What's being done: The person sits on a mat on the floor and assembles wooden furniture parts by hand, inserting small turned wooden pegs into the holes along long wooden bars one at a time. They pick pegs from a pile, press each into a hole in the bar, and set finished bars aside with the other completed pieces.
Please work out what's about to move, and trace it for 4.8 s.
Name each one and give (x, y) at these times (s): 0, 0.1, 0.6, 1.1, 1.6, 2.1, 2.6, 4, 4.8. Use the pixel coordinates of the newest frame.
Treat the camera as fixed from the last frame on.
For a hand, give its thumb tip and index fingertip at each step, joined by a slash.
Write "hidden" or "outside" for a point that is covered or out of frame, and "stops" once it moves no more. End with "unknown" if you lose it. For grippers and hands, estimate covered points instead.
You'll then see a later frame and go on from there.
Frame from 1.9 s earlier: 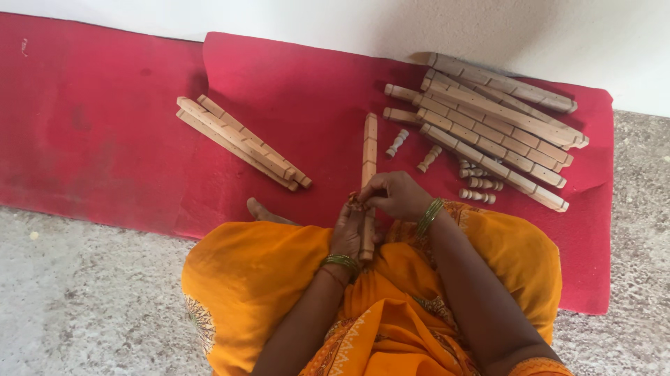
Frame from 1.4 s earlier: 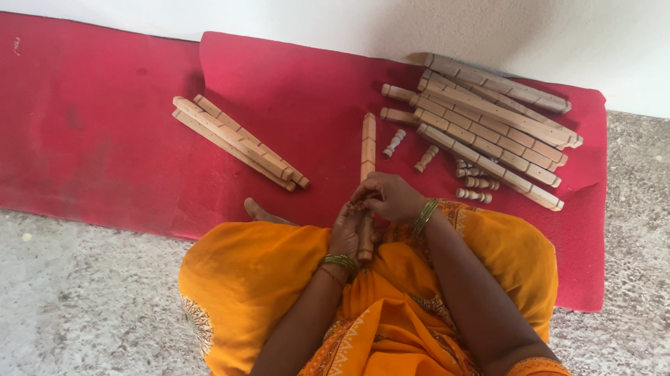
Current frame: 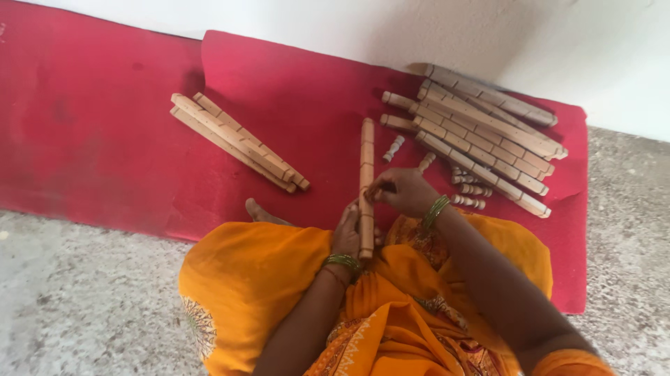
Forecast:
long grooved wooden bar: (366, 188) (367, 188) (370, 189) (365, 189) (366, 186) (362, 184) (359, 184) (357, 215) (363, 218)
small brown sandpaper piece: (371, 193) (365, 211) (368, 175) (362, 217) (360, 228) (360, 192) (358, 188) (355, 210) (363, 221)
left hand: (352, 205)/(365, 197) (355, 205)/(367, 196) (360, 206)/(367, 194) (354, 210)/(364, 197) (354, 207)/(365, 195) (350, 206)/(359, 193) (347, 204)/(356, 193) (348, 206)/(362, 214) (354, 196)/(370, 202)
right hand: (373, 198)/(367, 192) (375, 212)/(367, 210) (370, 175)/(370, 173) (369, 215)/(367, 215) (363, 231)/(366, 228) (364, 195)/(364, 191) (361, 193)/(360, 190) (363, 208)/(360, 206) (368, 219)/(369, 214)

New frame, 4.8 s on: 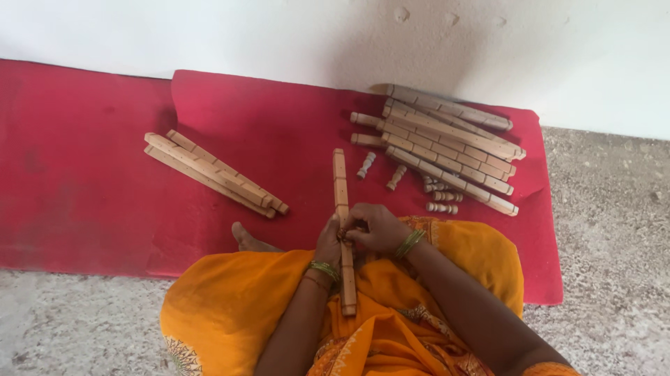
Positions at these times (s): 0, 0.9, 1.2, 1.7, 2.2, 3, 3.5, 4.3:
small brown sandpaper piece: (343, 236) (343, 225) (356, 190) (342, 214) (378, 149) (378, 151) (344, 198) (360, 173)
left hand: (334, 211)/(350, 216) (330, 215)/(342, 210) (339, 217)/(348, 205) (332, 212)/(347, 206) (348, 217)/(357, 206) (347, 217)/(357, 204) (330, 215)/(341, 205) (346, 218)/(344, 200)
right hand: (348, 234)/(348, 228) (350, 224)/(347, 226) (361, 188)/(354, 192) (349, 218)/(342, 221) (382, 156)/(377, 158) (381, 153)/(377, 152) (348, 197)/(344, 200) (366, 175)/(363, 177)

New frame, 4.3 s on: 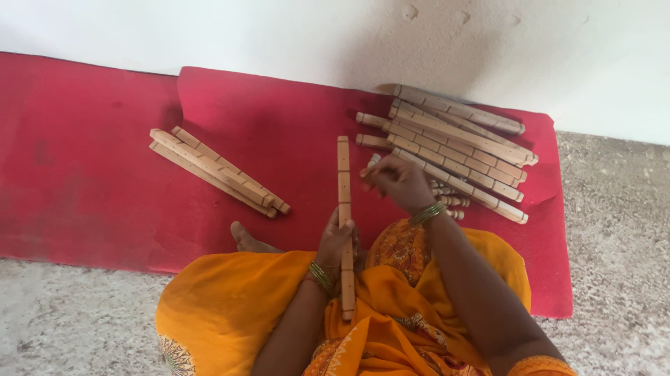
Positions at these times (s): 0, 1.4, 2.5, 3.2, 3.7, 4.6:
long grooved wooden bar: (345, 228) (353, 228) (359, 230) (361, 230) (344, 224) (358, 231)
small brown sandpaper piece: (366, 173) (357, 179) (371, 164) (382, 150) (345, 201) (370, 158)
left hand: (351, 219)/(350, 201) (343, 220)/(352, 206) (350, 219)/(358, 205) (351, 218)/(364, 203) (332, 216)/(345, 205) (350, 221)/(360, 208)
right hand: (372, 176)/(369, 178) (363, 182)/(358, 184) (375, 167)/(372, 164) (390, 154)/(388, 149) (352, 202)/(348, 202) (377, 161)/(375, 155)

